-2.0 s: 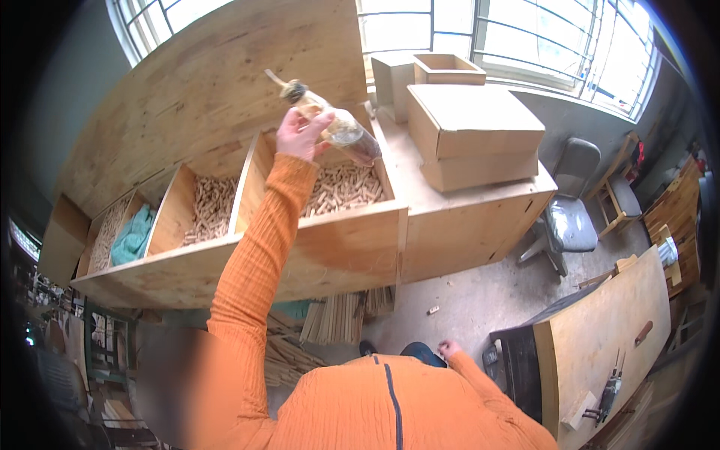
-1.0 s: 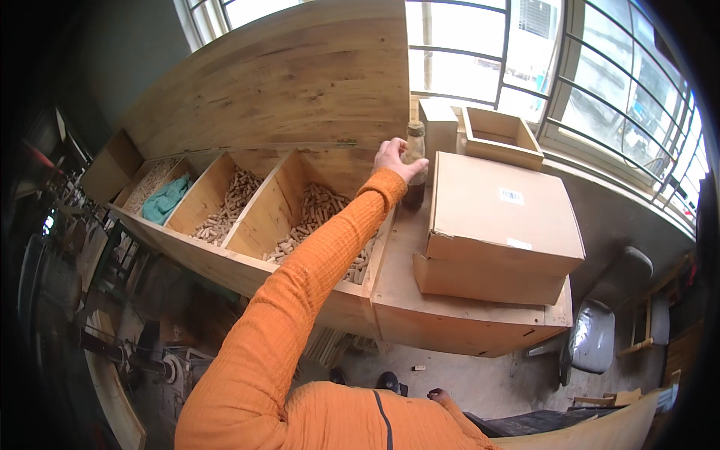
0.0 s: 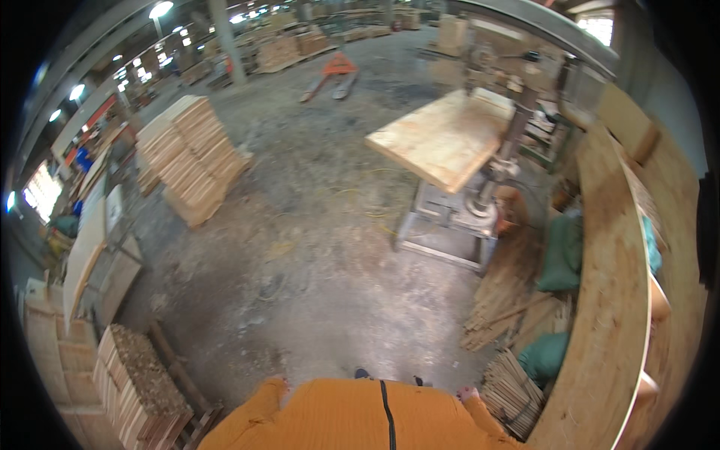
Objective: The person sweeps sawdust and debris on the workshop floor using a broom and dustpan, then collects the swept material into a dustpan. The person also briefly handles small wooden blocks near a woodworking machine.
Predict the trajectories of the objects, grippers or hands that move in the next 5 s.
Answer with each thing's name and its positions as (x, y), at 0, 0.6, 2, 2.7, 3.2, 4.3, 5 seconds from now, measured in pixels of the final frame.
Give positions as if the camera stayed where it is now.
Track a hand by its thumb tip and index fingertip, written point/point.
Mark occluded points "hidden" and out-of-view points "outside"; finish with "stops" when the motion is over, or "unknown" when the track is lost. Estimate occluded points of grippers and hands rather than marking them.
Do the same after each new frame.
left hand: (294, 377)/(292, 373) (279, 261)/(281, 265) (307, 110)/(307, 112) (361, 62)/(361, 64) (382, 59)/(381, 61) (433, 45)/(431, 46) (469, 43)/(471, 43)
right hand: (459, 391)/(459, 393) (387, 264)/(387, 268) (367, 112)/(369, 115) (381, 99)/(381, 102) (425, 69)/(426, 72) (463, 57)/(464, 59) (476, 57)/(477, 59)

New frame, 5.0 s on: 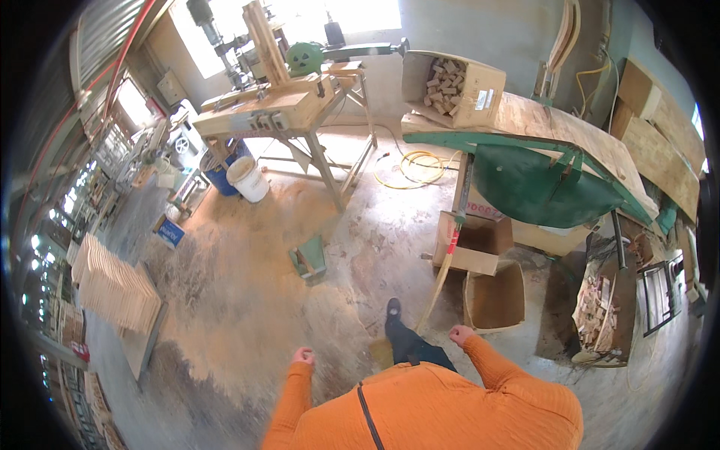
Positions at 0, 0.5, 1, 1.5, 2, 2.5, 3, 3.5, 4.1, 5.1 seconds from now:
bunch of small wooden blocks: hidden hidden hidden hidden (460, 108) (363, 122) (303, 146) (278, 151) (286, 173) (256, 179)
left hand: (316, 354)/(313, 348) (324, 283)/(324, 282) (313, 210)/(315, 212) (302, 191)/(303, 192) (308, 208)/(309, 209) (333, 143)/(339, 146) (295, 144)/(302, 146) (276, 152)/(277, 150) (286, 169)/(288, 170) (250, 176)/(262, 178)
right hand: (447, 335)/(447, 333) (418, 134)/(421, 127) (442, 115)/(457, 100) (442, 114)/(455, 103) (456, 116)/(459, 109) (366, 129)/(368, 117) (307, 150)/(309, 139) (288, 145)/(289, 143) (291, 165)/(295, 167) (260, 178)/(253, 169)

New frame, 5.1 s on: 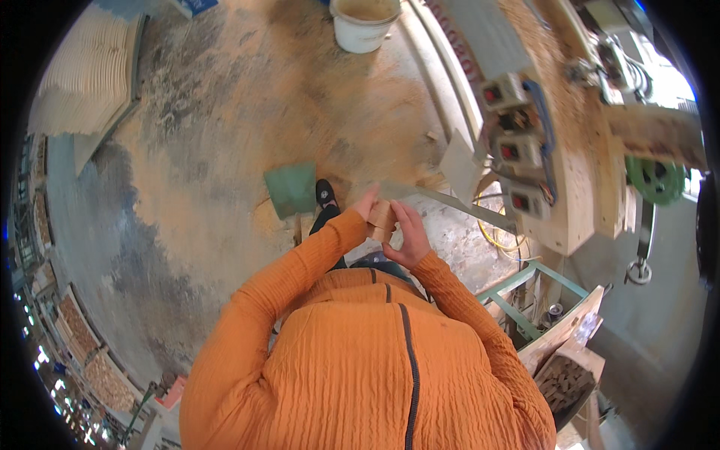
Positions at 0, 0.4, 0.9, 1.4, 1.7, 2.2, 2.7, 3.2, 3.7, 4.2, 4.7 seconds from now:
bunch of small wooden blocks: (381, 220) (361, 176) (351, 205) (349, 204) (353, 202) (337, 199) (338, 206) (338, 200) (334, 174) (424, 216) (460, 283)
small wooden block: (432, 137) (432, 137) (432, 137) (428, 132) (427, 142) (350, 181) (367, 195) (369, 199) (362, 195) (414, 268) (456, 330)
left hand: (378, 183)/(393, 204) (357, 169)/(363, 163) (362, 206)/(350, 195) (358, 205)/(345, 203) (362, 206)/(347, 200) (352, 203)/(330, 191) (351, 210)/(333, 197) (352, 206)/(329, 189) (350, 192)/(333, 150) (421, 225)/(440, 191) (453, 294)/(480, 270)
right hand: (388, 241)/(397, 202) (355, 194)/(367, 161) (401, 176)/(403, 174) (427, 143)/(429, 138) (416, 149)/(418, 145) (367, 179)/(369, 177) (368, 190)/(374, 192) (365, 191)/(366, 195) (346, 174)/(350, 181) (427, 237)/(426, 235) (470, 305)/(463, 303)

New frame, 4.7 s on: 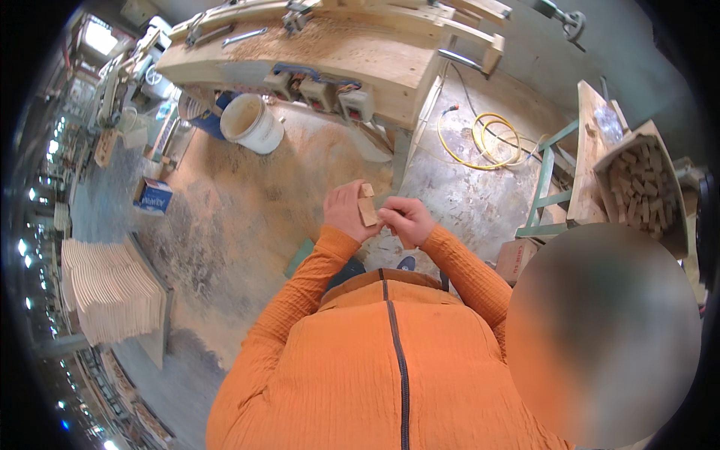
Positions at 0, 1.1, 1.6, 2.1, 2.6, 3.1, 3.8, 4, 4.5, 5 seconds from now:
bunch of small wooden blocks: (367, 206) (336, 188) (321, 186) (331, 181) (361, 193) (384, 210) (373, 196) (374, 195) (369, 208) (360, 197)
small wooden block: (406, 242) (365, 217) (363, 225) (361, 234) (408, 247) hidden hidden hidden hidden hidden
left hand: (378, 219)/(366, 182) (333, 188)/(339, 172) (320, 186)/(330, 177) (327, 184)/(344, 166) (362, 207)/(376, 182) (379, 213)/(393, 200) (376, 207)/(377, 188) (383, 211)/(380, 181) (378, 204)/(383, 196) (365, 197)/(365, 195)
right hand: (385, 211)/(386, 216) (344, 192)/(350, 177) (330, 192)/(338, 180) (358, 204)/(364, 194) (416, 224)/(405, 225) (410, 196)/(423, 163) (373, 228)/(394, 180) (371, 230)/(394, 174) (377, 236)/(373, 184) (364, 232)/(356, 190)

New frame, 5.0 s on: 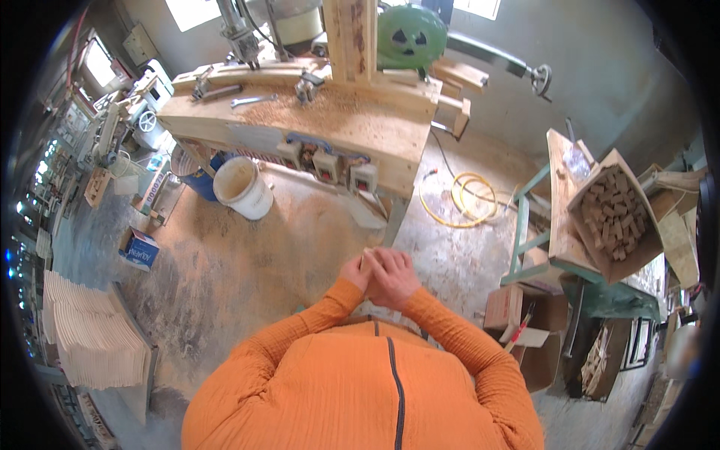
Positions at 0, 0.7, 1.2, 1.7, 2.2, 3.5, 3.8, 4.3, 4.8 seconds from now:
bunch of small wooden blocks: (369, 261) (333, 91) hidden hidden hidden hidden hidden hidden hidden
bunch of small wooden blocks: hidden hidden hidden hidden hidden hidden hidden (595, 242) (534, 220)
left hand: (372, 260)/(370, 259) (319, 170)/(317, 152) (271, 205)/(276, 204) (274, 183)/(280, 182) (274, 137)/(281, 130) (316, 203)/(319, 205) (387, 216)/(388, 217) (500, 248)/(499, 248) (541, 222)/(539, 219)
right hand: (375, 291)/(369, 254) (349, 123)/(331, 69) unknown

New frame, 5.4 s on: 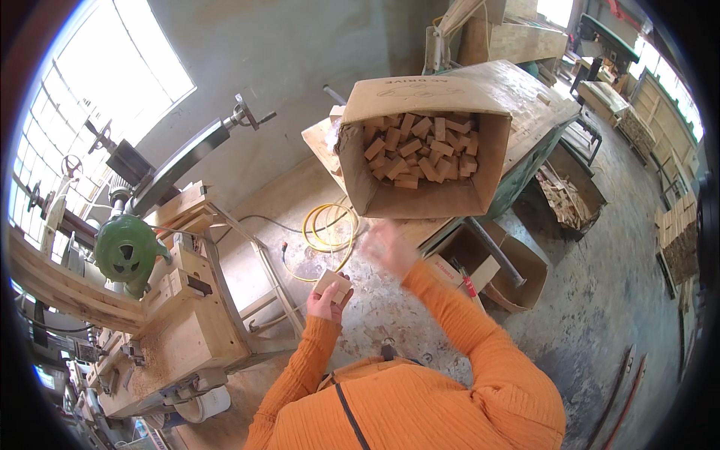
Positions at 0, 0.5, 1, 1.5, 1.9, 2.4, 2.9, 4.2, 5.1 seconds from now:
bunch of small wooden blocks: (332, 286) (317, 297) (300, 306) (263, 340) (205, 374) (166, 395) (95, 373) hidden hidden
left hand: (335, 284)/(335, 275) (318, 296)/(316, 286) (308, 306)/(305, 299) (266, 334)/(263, 331) (214, 374)/(204, 365) (147, 388)/(159, 374) (129, 388)/(135, 372) (192, 412)/(198, 407) (210, 409)/(216, 407)
right hand: (369, 249)/(371, 237) (388, 217)/(392, 202) (318, 305)/(315, 292) (279, 356)/(263, 324) (220, 386)/(199, 361) (178, 397)/(152, 382) (106, 373)/(81, 366) unknown

